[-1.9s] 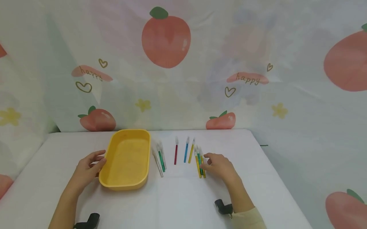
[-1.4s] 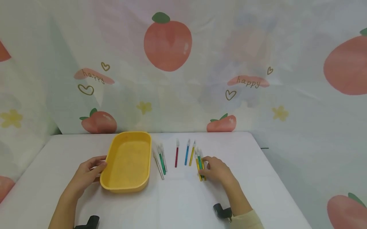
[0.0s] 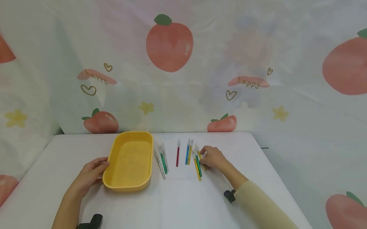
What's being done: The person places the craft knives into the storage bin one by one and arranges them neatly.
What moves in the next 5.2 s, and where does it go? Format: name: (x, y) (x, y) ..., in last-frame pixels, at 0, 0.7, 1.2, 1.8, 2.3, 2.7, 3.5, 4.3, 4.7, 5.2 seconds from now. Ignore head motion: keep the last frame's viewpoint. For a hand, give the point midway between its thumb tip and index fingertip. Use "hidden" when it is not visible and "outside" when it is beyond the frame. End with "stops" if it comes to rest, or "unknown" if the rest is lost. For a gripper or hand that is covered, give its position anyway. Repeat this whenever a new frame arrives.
gold craft knife: (202, 160) (198, 157) (182, 153) (163, 151) (149, 149) (140, 150) (128, 152) (122, 161) (121, 163) (120, 164)
right hand: (207, 158) (202, 155) (188, 151) (169, 150) (156, 151) (147, 151) (135, 152) (128, 161) stops

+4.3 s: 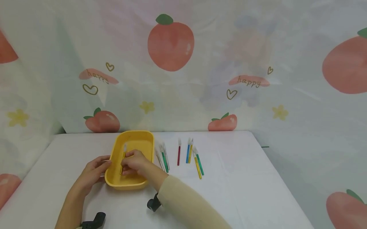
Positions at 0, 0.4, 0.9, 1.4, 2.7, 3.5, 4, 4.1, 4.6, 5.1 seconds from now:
right hand: (130, 160) (130, 161) (130, 162) (130, 162) (139, 152) (171, 150) (194, 154) (197, 154) (207, 156) (208, 158)

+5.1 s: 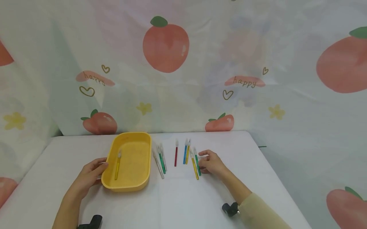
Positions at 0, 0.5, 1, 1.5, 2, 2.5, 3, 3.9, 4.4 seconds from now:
green craft knife: (198, 162) (198, 162) (196, 162) (197, 162) (197, 161) (186, 157) (172, 156) (144, 152) (134, 154)
right hand: (205, 158) (203, 158) (201, 158) (201, 159) (201, 157) (191, 153) (177, 152) (149, 150) (139, 152)

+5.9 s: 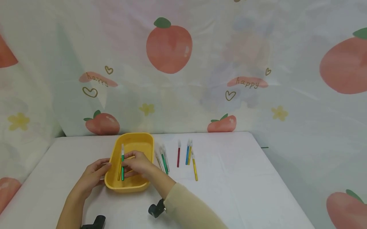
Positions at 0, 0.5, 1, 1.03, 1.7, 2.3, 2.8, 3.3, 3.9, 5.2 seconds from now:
right hand: (129, 160) (130, 161) (132, 162) (132, 163) (134, 162) (131, 160) (136, 154) (151, 148) (166, 148) (194, 152)

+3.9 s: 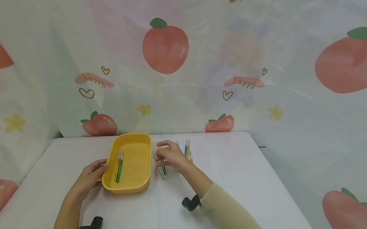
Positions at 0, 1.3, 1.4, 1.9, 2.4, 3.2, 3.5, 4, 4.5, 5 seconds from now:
gold craft knife: (192, 160) (192, 160) (192, 160) (192, 160) (192, 160) (194, 168) (195, 168) (195, 169) (188, 168) (172, 164)
right hand: (163, 149) (192, 152) (193, 153) (195, 156) (198, 158) (197, 160) (199, 162) (199, 162) (192, 161) (176, 157)

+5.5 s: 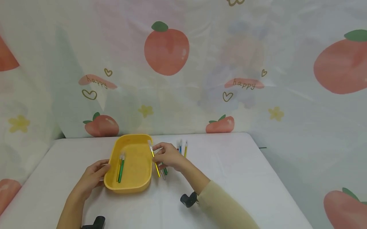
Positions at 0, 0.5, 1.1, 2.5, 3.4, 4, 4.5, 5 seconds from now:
gold craft knife: (154, 159) (141, 159) (133, 162) (124, 169) (122, 172) stops
right hand: (159, 155) (146, 155) (137, 158) (133, 163) (133, 157) (144, 148) (163, 147) (180, 146)

